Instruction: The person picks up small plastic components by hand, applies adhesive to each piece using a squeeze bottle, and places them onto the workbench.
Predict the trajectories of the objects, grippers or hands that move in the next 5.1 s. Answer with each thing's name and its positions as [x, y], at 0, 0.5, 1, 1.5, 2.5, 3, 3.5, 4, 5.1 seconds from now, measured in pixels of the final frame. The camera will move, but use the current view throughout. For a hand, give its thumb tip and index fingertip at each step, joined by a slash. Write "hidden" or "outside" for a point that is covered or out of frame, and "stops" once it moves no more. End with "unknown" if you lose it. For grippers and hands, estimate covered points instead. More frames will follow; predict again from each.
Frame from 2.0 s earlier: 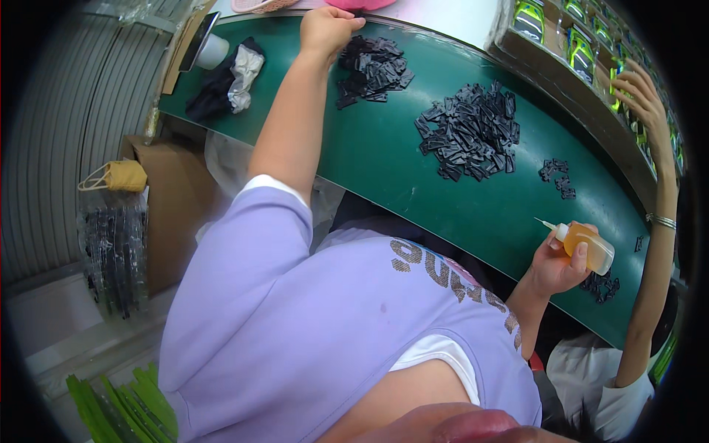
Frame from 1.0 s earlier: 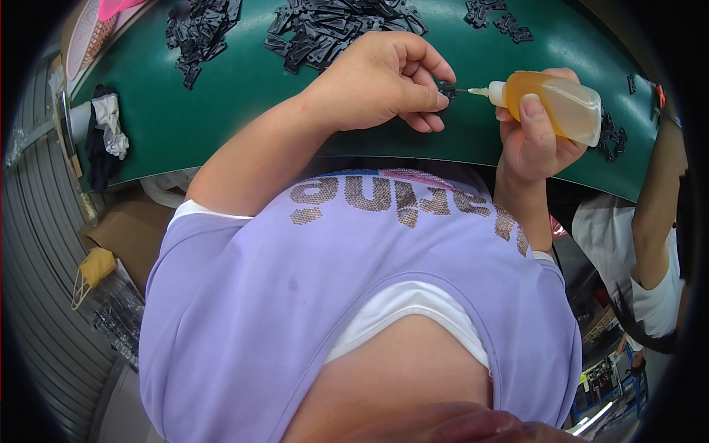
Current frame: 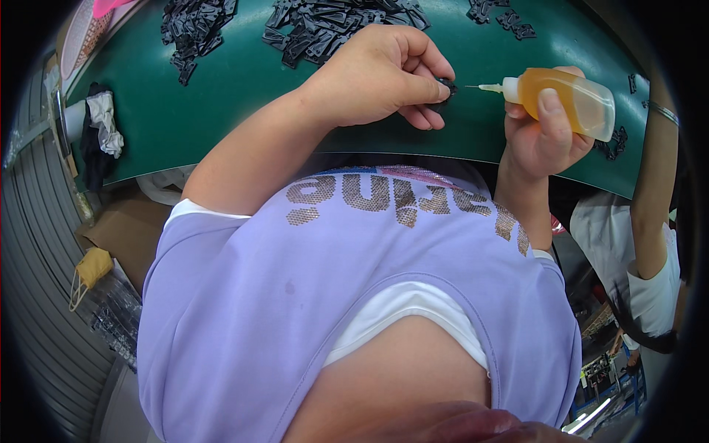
squeeze bottle of amber glue: [561, 102] [536, 110] [530, 104] [588, 103] [583, 99] [579, 102] [551, 99] [544, 94] [532, 106]
small black plastic piece: [445, 87] [444, 96] [443, 95] [476, 15] [486, 27] stops
small black plastic piece: hidden hidden hidden hidden outside [444, 63] [446, 81] [446, 83] [445, 89]
left hand: [447, 89]/[447, 80] [450, 84]/[448, 79] [450, 85]/[449, 80] [482, 30]/[482, 10] outside [447, 79]/[452, 54] [448, 79]/[449, 71] stops
right hand: [540, 91]/[550, 78] [508, 106]/[530, 80] [492, 98]/[512, 78] [596, 110]/[582, 77] [579, 99]/[574, 76] [569, 102]/[573, 74] [527, 89]/[538, 76] [518, 81]/[531, 71] [500, 96]/[517, 81]

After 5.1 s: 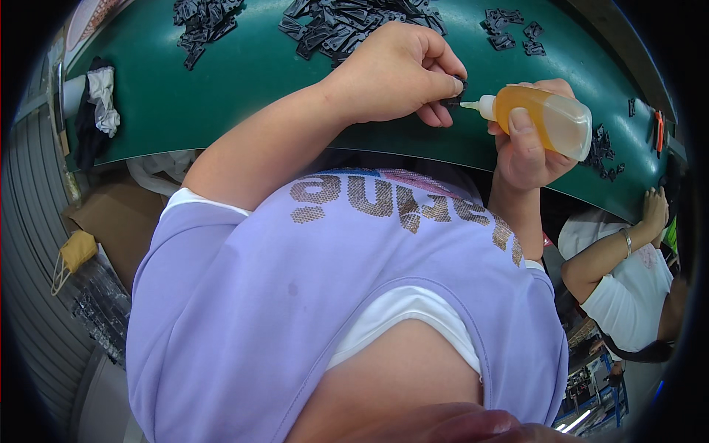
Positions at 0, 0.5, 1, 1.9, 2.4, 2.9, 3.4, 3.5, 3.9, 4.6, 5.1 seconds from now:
squeeze bottle of amber glue: [538, 120] [536, 119] [586, 122] [577, 111] [576, 112] [555, 114] [547, 111] [546, 111] [543, 110] [546, 107] [542, 115]
small black plastic piece: [453, 96] [453, 97] [473, 62] [510, 10] stops
small black plastic piece: hidden hidden hidden outside [442, 62] [449, 89] [449, 92] stops
left hand: [462, 86]/[459, 80] [459, 86]/[459, 80] [477, 63]/[478, 55] outside [445, 51]/[442, 49] [455, 85]/[453, 77] unknown
right hand: [509, 107]/[527, 95] [504, 106]/[522, 98] [580, 118]/[580, 100] [571, 106]/[570, 89] [568, 109]/[575, 86] [533, 105]/[549, 90] [521, 97]/[535, 88] [520, 96]/[532, 89] [518, 93]/[530, 87] [521, 91]/[536, 83] [517, 107]/[532, 91]

